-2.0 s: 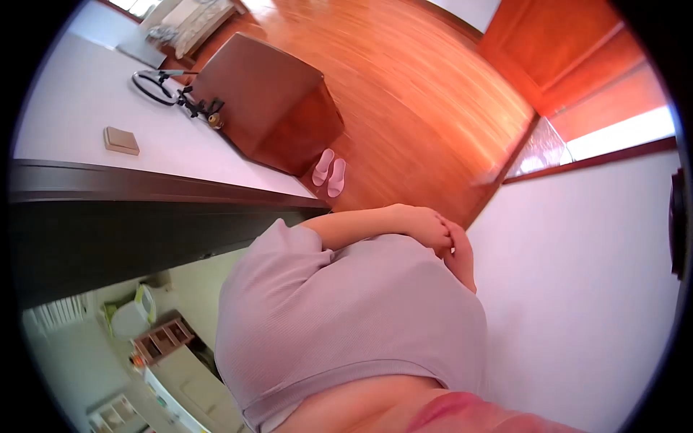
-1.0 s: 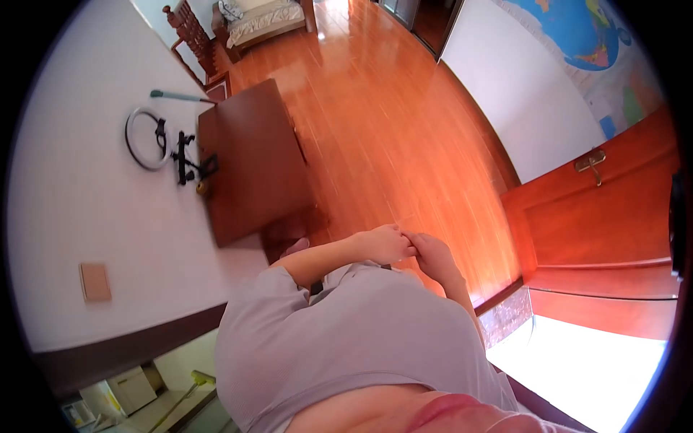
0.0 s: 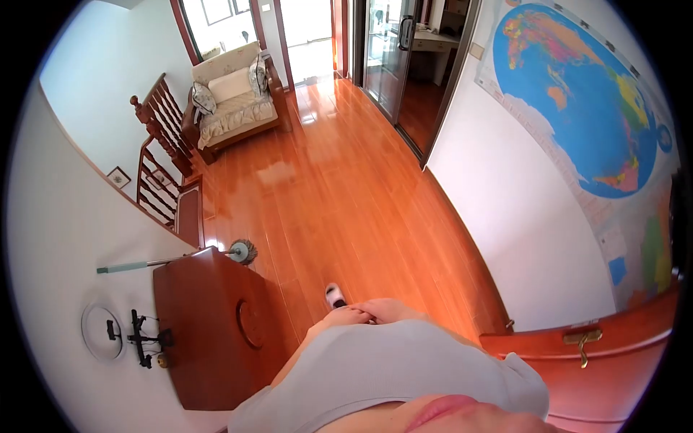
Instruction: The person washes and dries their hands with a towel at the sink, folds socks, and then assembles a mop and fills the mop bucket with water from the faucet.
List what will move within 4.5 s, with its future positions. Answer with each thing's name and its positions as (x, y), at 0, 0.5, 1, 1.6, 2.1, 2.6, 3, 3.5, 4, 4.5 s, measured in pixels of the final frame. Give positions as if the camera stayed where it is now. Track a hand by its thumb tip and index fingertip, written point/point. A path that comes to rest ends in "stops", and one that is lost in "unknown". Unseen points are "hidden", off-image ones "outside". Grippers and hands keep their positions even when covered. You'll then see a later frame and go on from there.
left hand: (364, 326)/(365, 320) (346, 185)/(354, 187) (306, 49)/(314, 38) (340, 1)/outside outside outside (325, 0)/outside (309, 9)/outside (296, 59)/(293, 53) (280, 90)/(278, 83)
right hand: (363, 321)/(352, 310) (353, 177)/(344, 167) (366, 68)/(360, 61) outside outside outside outside outside (349, 20)/(346, 21) (335, 66)/(334, 66)

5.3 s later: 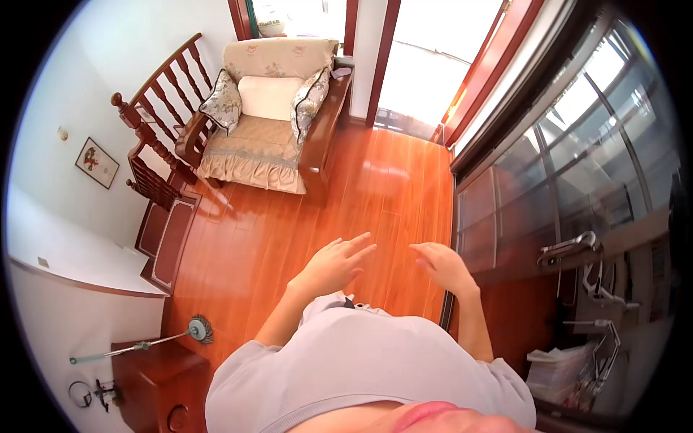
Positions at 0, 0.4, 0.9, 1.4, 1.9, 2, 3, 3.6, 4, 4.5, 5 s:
purple and gray socks: (342, 73) (342, 73) (342, 73) (342, 73) (342, 73) (341, 72) (350, 72) (349, 80) (382, 59) (402, 25) (409, 25)
left hand: (357, 268)/(369, 247) (373, 181)/(381, 167) (397, 90)/(404, 84) (368, 79)/(366, 78) (338, 86)/(337, 90) (337, 85)/(337, 89) (353, 83)/(348, 83) (352, 83)/(351, 90) (376, 61)/(375, 62) (401, 24)/(402, 28) (405, 19)/(410, 26)
right hand: (419, 261)/(414, 247) (435, 181)/(430, 174) (430, 84)/(425, 79) (415, 51)/(410, 50) (389, 38)/(386, 38) (388, 38)/(384, 37) (395, 40)/(391, 41) (408, 60)/(405, 63) (412, 57)/(410, 59) (407, 25)/(405, 22) (413, 21)/(414, 17)

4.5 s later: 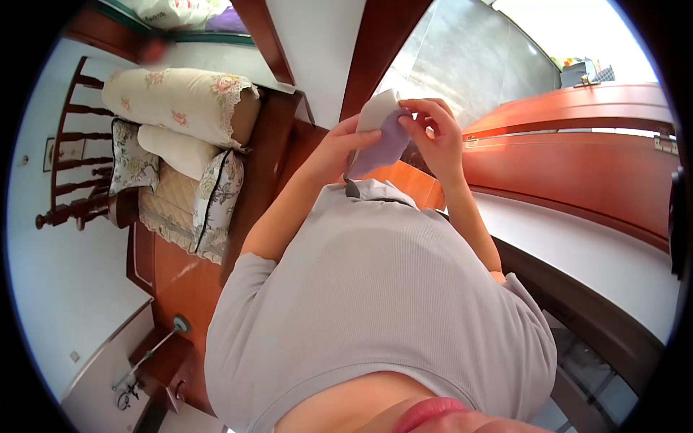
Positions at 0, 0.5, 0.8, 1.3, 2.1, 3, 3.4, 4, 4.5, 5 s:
purple and gray socks: (381, 134) (412, 134) (415, 138) (407, 118) (414, 136) (410, 144) (400, 141) (378, 127) (391, 135) (430, 127)
left hand: (378, 133)/(387, 120) (407, 99)/(420, 110) (416, 135)/(423, 131) (371, 122)/(375, 114) (413, 156)/(406, 125) (391, 146)/(394, 143) (385, 140)/(384, 141) (305, 109)/(319, 98) (291, 125)/(301, 113) (408, 154)/(409, 109)
right hand: (406, 120)/(404, 104) (433, 120)/(446, 100) (436, 117)/(444, 94) (449, 114)/(444, 103) (432, 120)/(423, 119) (417, 125)/(417, 124) (415, 136)/(413, 125) (439, 149)/(434, 138) (479, 140)/(469, 124) (455, 113)/(430, 95)

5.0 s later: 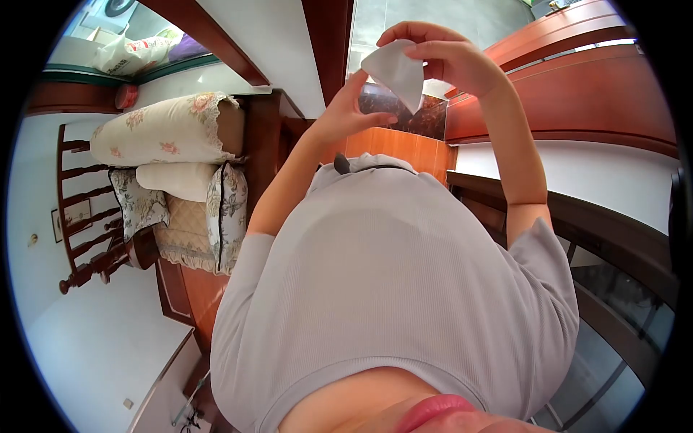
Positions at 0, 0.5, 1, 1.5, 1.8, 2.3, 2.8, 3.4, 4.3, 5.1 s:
purple and gray socks: (396, 73) (406, 85) (368, 94) (373, 90) (371, 90) (390, 101) (388, 73) (387, 86) (378, 87) (364, 100)
left hand: (389, 110)/(377, 68) (380, 100)/(396, 106) (356, 83)/(375, 85) (347, 76)/(369, 77) (357, 78)/(367, 72) (385, 101)/(388, 88) (381, 64)/(380, 62) (359, 51)/(366, 54) (368, 103)/(367, 86) (352, 100)/(349, 94)
right hand: (414, 49)/(385, 42) (435, 16)/(410, 7) (382, 98)/(365, 93) (395, 121)/(376, 111) (391, 134)/(379, 126) (398, 62)/(395, 62) (396, 54)/(393, 56) (412, 48)/(400, 55) (385, 103)/(382, 69) (372, 94)/(369, 86)

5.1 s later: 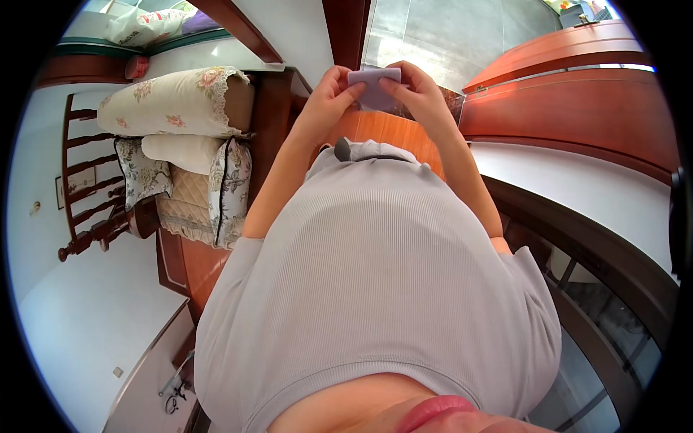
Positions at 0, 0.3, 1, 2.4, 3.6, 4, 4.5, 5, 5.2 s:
purple and gray socks: (375, 88) (367, 88) (279, 90) (241, 60) (232, 78) hidden hidden hidden hidden
left hand: (362, 86)/(360, 80) (359, 91)/(361, 83) (283, 97)/(286, 92) (256, 49)/(252, 46) (338, 225)/(333, 211) (345, 287)/(337, 280) (331, 365)/(320, 363) (304, 378)/(296, 377) (287, 386)/(280, 386)
right hand: (384, 82)/(383, 73) (373, 75)/(375, 77) (298, 79)/(301, 77) (313, 122)/(309, 115) (340, 229)/(334, 231) (351, 295)/(347, 295) (330, 375)/(329, 377) (303, 392)/(304, 394) (284, 397)/(287, 399)

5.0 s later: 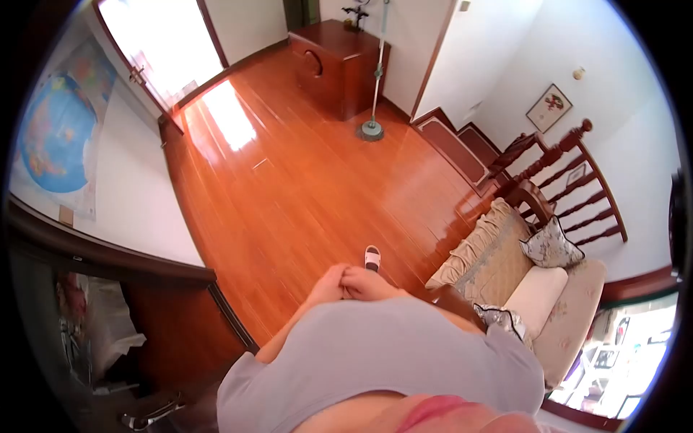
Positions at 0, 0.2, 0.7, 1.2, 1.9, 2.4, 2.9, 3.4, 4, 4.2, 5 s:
left hand: (342, 284)/(349, 271) (339, 239)/(344, 224) (337, 157)/(341, 146) (281, 81)/(283, 74) (250, 51)/(247, 49) (229, 29)/(229, 26) (246, 10)/(247, 9) (257, 8)/(259, 8) outside outside outside
right hand: (343, 289)/(337, 286) (346, 237)/(338, 237) (347, 160)/(336, 156) (332, 108)/(329, 107) (273, 10)/(270, 10) outside outside outside outside outside outside

